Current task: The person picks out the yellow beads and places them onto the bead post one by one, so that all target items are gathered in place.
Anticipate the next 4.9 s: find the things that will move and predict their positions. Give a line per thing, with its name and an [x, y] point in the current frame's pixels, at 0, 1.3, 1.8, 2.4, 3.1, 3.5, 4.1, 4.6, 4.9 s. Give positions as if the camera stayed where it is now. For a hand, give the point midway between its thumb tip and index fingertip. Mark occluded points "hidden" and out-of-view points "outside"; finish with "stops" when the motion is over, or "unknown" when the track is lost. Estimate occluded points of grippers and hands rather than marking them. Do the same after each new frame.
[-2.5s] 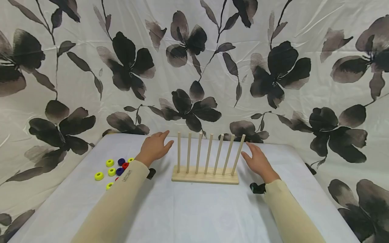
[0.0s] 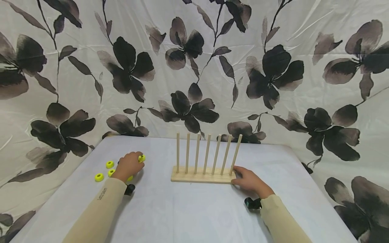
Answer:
yellow bead: hidden [141, 162] [145, 159] [159, 155] [173, 151] [185, 149] [199, 144] [212, 139] [220, 135]
left hand: [138, 158] [135, 163] [141, 159] [155, 154] [167, 149] [178, 146] [192, 140] [203, 137] [209, 134]

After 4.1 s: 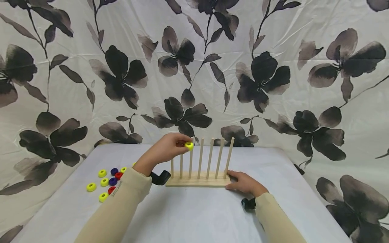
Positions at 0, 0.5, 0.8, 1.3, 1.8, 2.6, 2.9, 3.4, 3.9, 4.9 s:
yellow bead: [189, 146] [201, 140] [209, 136] [218, 134] [234, 132] [238, 134] [240, 135] [232, 170] stops
left hand: [186, 145] [196, 141] [202, 138] [210, 134] [220, 133] [227, 133] [229, 134] [229, 135] [222, 132] [192, 128]

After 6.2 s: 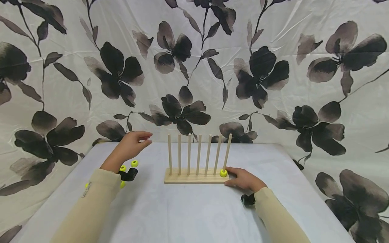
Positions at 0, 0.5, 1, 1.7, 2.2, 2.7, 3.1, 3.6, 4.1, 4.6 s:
yellow bead: [122, 184] [122, 184] [122, 184] [122, 184] [122, 182] [123, 183] [125, 181] [128, 178] [134, 169] [144, 160]
left hand: [147, 138] [139, 151] [131, 163] [122, 176] [120, 181] [119, 184] [122, 182] [125, 178] [132, 169] [141, 160]

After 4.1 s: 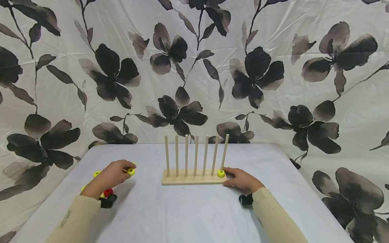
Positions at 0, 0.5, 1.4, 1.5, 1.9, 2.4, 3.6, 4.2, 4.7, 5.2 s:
yellow bead: [131, 171] [140, 162] [150, 148] [152, 147] [157, 142] [171, 137] [196, 131] [208, 129] [218, 129] [222, 131]
left hand: [129, 172] [138, 162] [147, 147] [148, 146] [154, 142] [167, 137] [192, 131] [204, 129] [213, 129] [218, 130]

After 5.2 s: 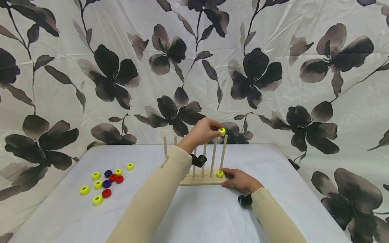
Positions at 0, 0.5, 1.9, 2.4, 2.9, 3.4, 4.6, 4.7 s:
yellow bead: [221, 132] [226, 133] [220, 171] stops
left hand: [217, 131] [221, 132] [216, 131] [199, 125] [179, 123] [166, 128] [147, 143] [146, 144]

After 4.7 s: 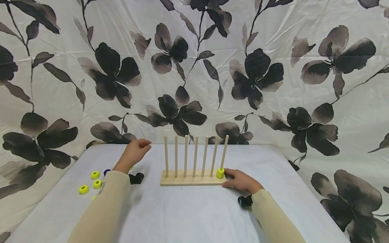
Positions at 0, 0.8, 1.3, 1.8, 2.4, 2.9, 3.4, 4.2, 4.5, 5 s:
yellow bead: [131, 168] hidden hidden hidden hidden [134, 163] [137, 163] [144, 157] [147, 153] [149, 148]
left hand: [146, 144] [138, 153] [134, 158] [132, 164] [129, 165] [130, 164] [133, 162] [142, 156] [144, 152] [146, 147]

